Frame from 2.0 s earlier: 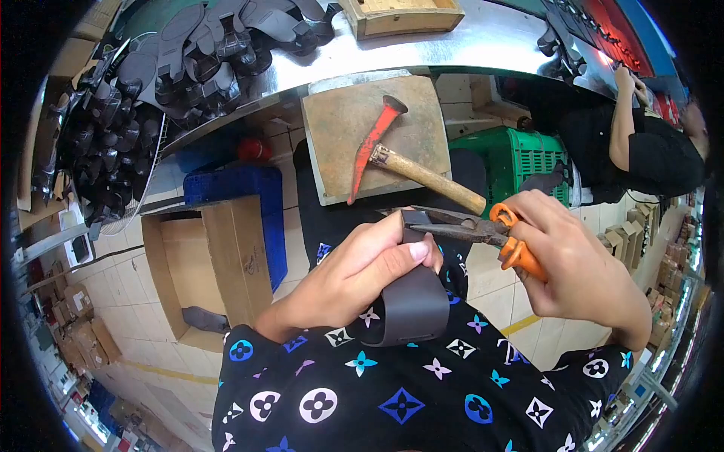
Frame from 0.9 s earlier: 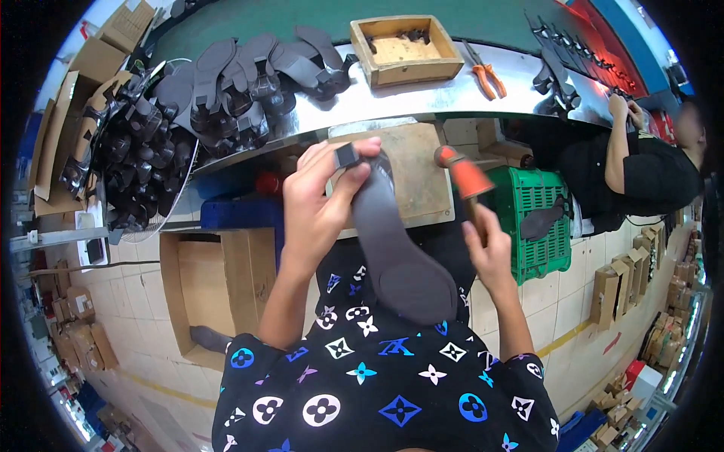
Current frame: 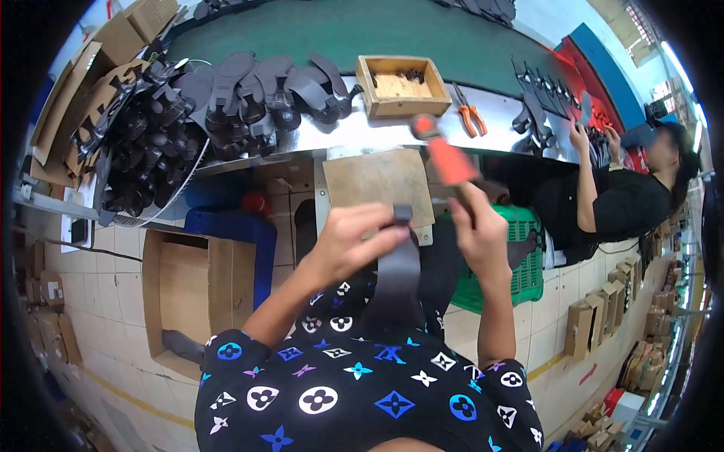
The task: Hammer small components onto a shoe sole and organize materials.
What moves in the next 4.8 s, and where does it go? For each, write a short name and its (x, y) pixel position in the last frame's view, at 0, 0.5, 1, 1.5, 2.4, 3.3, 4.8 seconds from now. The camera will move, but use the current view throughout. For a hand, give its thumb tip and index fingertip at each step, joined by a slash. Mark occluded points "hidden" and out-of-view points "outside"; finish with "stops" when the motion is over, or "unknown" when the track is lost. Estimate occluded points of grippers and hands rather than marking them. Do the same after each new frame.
red hammer with wooden handle: (455, 175) (388, 192) (388, 192) (388, 192) (388, 192) (499, 251) (437, 161)
black heeled shoe sole: (397, 277) (414, 320) (461, 248) hidden hidden hidden hidden
black heeled shoe sole: hidden hidden hidden (313, 130) (288, 91) stops
black heeled shoe sole: hidden hidden hidden hidden (318, 107) (370, 211) (375, 219)
left hand: (396, 235)/(403, 222) (417, 289)/(409, 294) (440, 204)/(442, 174) (279, 73)/(254, 45) (361, 98)/(297, 47) (365, 76)/(364, 76) (388, 164)/(377, 142)
right hand: (453, 202)/(459, 179) (445, 269)/(414, 244) (460, 265)/(459, 242) (480, 166)/(476, 157) (387, 199)/(429, 119) (476, 250)/(472, 247) (413, 171)/(415, 160)

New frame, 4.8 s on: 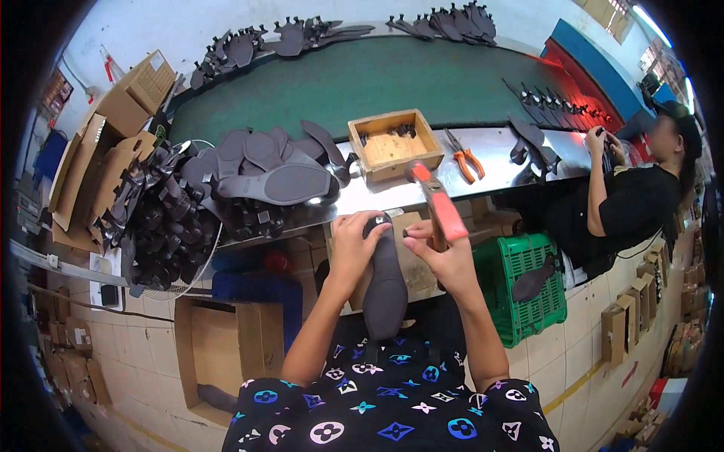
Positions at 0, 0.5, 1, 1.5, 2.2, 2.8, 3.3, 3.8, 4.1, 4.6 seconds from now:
red hammer with wooden handle: (439, 215) (399, 207) (394, 215) (475, 251) (452, 226) (394, 278) stops
black heeled shoe sole: (385, 282) (395, 292) (390, 293) (392, 288) (396, 312) (414, 394) (426, 381) (391, 279) (450, 210) (522, 112)
black heeled shoe sole: hidden hidden hidden hidden hidden hidden hidden hidden (309, 200) (251, 187)
small black heel tip: (379, 219) (382, 224) (384, 229) (386, 227) (388, 254) (428, 334) hidden hidden hidden hidden
left hand: (390, 232)/(376, 212) (389, 237)/(384, 222) (383, 237)/(380, 223) (386, 244)/(381, 217) (391, 265)/(390, 259) (427, 354)/(436, 364) (434, 344)/(443, 333) (399, 274)/(402, 261) (318, 180)/(320, 167) (272, 171)/(253, 130)
right hand: (410, 242)/(411, 229) (398, 230)/(398, 220) (401, 242)/(405, 215) (446, 297)/(457, 257) (446, 267)/(449, 237) (445, 331)/(409, 330) (428, 338)/(411, 320) (453, 226)/(447, 214) (478, 156)/(476, 149) (501, 104)/(500, 103)

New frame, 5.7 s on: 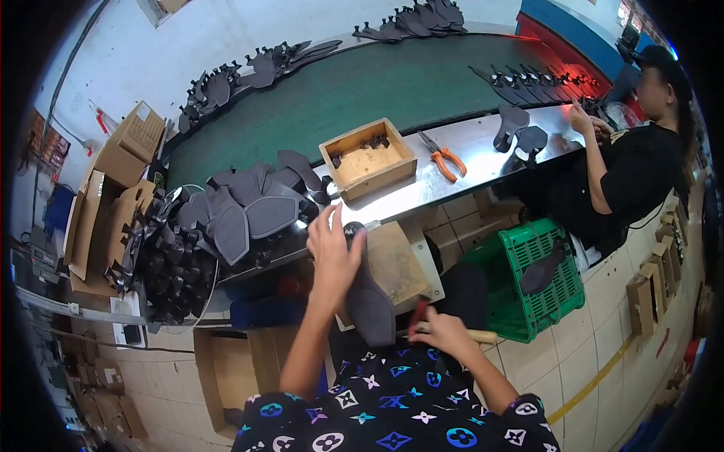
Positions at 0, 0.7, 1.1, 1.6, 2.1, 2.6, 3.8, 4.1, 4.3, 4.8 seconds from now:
red hammer with wooden handle: (436, 327) (513, 350) (487, 268) (405, 195) (399, 209) (399, 216) (385, 239) (394, 239) (416, 248) (378, 264)
black heeled shoe sole: (366, 292) (365, 275) (365, 275) (370, 289) (390, 305) (390, 305) (395, 309) (392, 305) stops
small black heel tip: hidden (400, 163) (403, 289) (358, 229) (370, 249) (369, 251) (371, 250) (371, 249) (370, 251) (375, 278)
left hand: (358, 230)/(342, 205) (392, 169)/(392, 165) (389, 295)/(395, 281) (361, 238)/(352, 221) (372, 259)/(366, 244) (373, 262)/(367, 246) (373, 261)/(368, 246) (367, 259)/(366, 244) (368, 262)/(370, 247) (369, 268)/(337, 224)
right hand: (414, 338)/(430, 318) (501, 345)/(497, 345) (412, 301)/(413, 279) (365, 234)/(371, 225) (374, 238)/(378, 235) (375, 248)/(381, 239) (380, 254)/(377, 242) (381, 258)/(383, 240) (394, 274)/(396, 254) (379, 282)/(380, 268)

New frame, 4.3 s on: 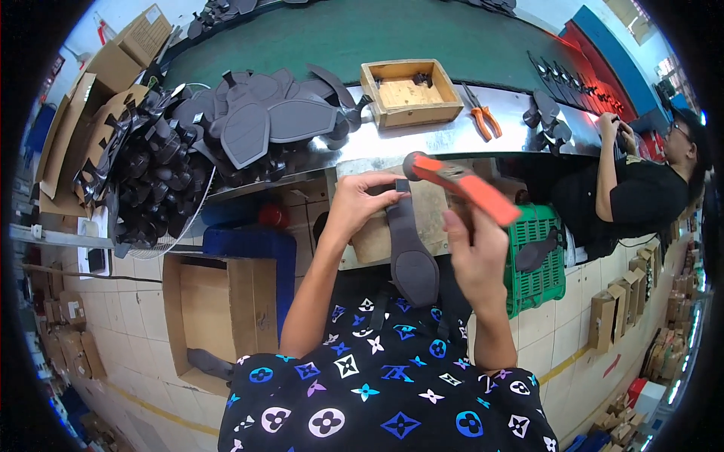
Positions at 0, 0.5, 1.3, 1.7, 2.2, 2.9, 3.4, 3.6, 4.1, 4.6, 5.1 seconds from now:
red hammer with wooden handle: (462, 192) (423, 199) (411, 216) (421, 216) (421, 216) (421, 216) (421, 216) (421, 216) (474, 258) (500, 278) (559, 207)
black heeled shoe sole: (409, 251) (409, 247) (417, 337) (438, 353) (445, 360) (543, 154) (551, 111) (537, 105) stops
black heeled shoe sole: hidden hidden hidden hidden hidden (275, 69) (260, 96) stops
black heeled shoe sole: hidden hidden hidden hidden hidden hidden hidden (512, 112) (398, 229) (399, 240) (399, 240)
small black heel tip: (403, 185) (413, 213) (434, 277) (460, 291) (473, 299) hidden hidden hidden hidden hidden hidden
left hand: (399, 196)/(402, 182) (394, 205)/(371, 150) (437, 301)/(437, 308) (458, 308)/(459, 331) (468, 321)/(471, 339) (233, 99)/(213, 101) (261, 104)/(220, 80) (420, 139)/(392, 76) (387, 200)/(362, 165) (375, 80)/(374, 82) (468, 147)/(466, 132)
right hand: (447, 211)/(450, 190) (428, 216)/(433, 201) (422, 231)/(418, 206) (502, 285)/(437, 294) (509, 288)/(455, 301) (535, 181)/(523, 180) (545, 95)/(547, 99) (477, 133)/(449, 109) (471, 276)/(480, 282) (483, 281)/(481, 296) (518, 211)/(514, 196)

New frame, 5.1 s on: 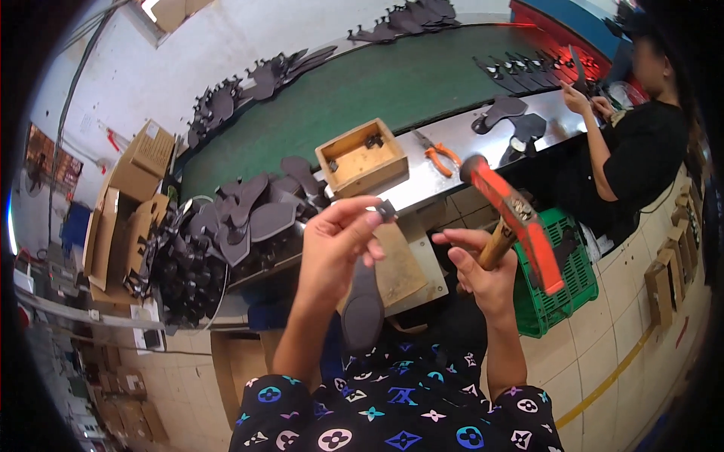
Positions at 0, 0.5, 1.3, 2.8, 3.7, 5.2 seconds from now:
red hammer with wooden handle: (509, 226) (442, 230) (362, 246) (374, 258) (343, 287) (404, 288)
black heeled shoe sole: (362, 303) (362, 303) (386, 307) (394, 373) (408, 389) (487, 110)
small black heel tip: (386, 210) (373, 269) hidden (378, 320) (382, 332) hidden
left hand: (373, 214)/(376, 198) (360, 275)/(360, 258) (365, 255)/(361, 241) (372, 334)/(380, 339) (377, 345)/(402, 352) (309, 265)/(287, 238)
right hand: (454, 250)/(451, 235) (378, 276)/(379, 260) (372, 253)/(364, 241) (397, 279)/(389, 254) (384, 333)/(367, 325) (419, 304)/(424, 274)

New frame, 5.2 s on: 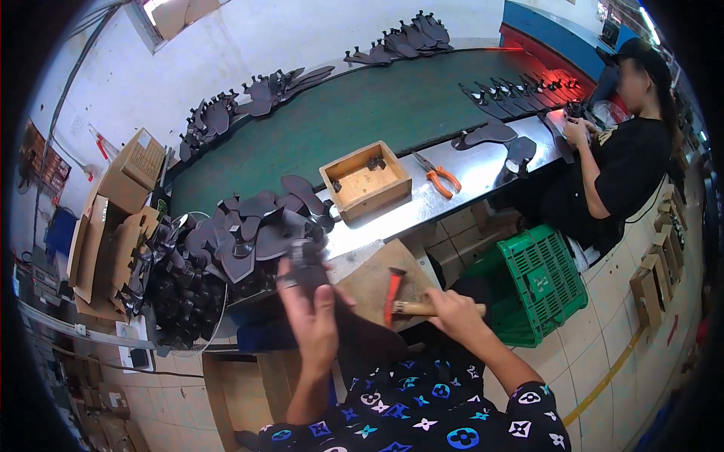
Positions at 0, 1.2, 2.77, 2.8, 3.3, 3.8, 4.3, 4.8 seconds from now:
red hammer with wooden handle: (409, 306) (527, 316) (374, 235) (373, 237) (374, 243) (426, 284) (409, 258) (365, 292)
black heeled shoe sole: (339, 311) (351, 295) (390, 312) (390, 313) (388, 315) (393, 313) (387, 314) (393, 392)
small black heel tip: hidden hidden (368, 255) (368, 256) (372, 262) (374, 260) (369, 264) (402, 344)
left hand: (330, 283)/(302, 257) (366, 165)/(360, 166) (373, 267)/(367, 253) (372, 267)/(366, 254) (372, 270)/(371, 258) (379, 278)/(351, 242) (370, 276)/(368, 259) (400, 363)/(414, 373)
right hand: (424, 321)/(429, 291) (502, 319)/(497, 315) (375, 259)/(375, 249) (375, 260)/(375, 250) (391, 277)/(387, 255) (413, 303)/(410, 274) (419, 289)/(416, 264) (399, 334)/(386, 330)

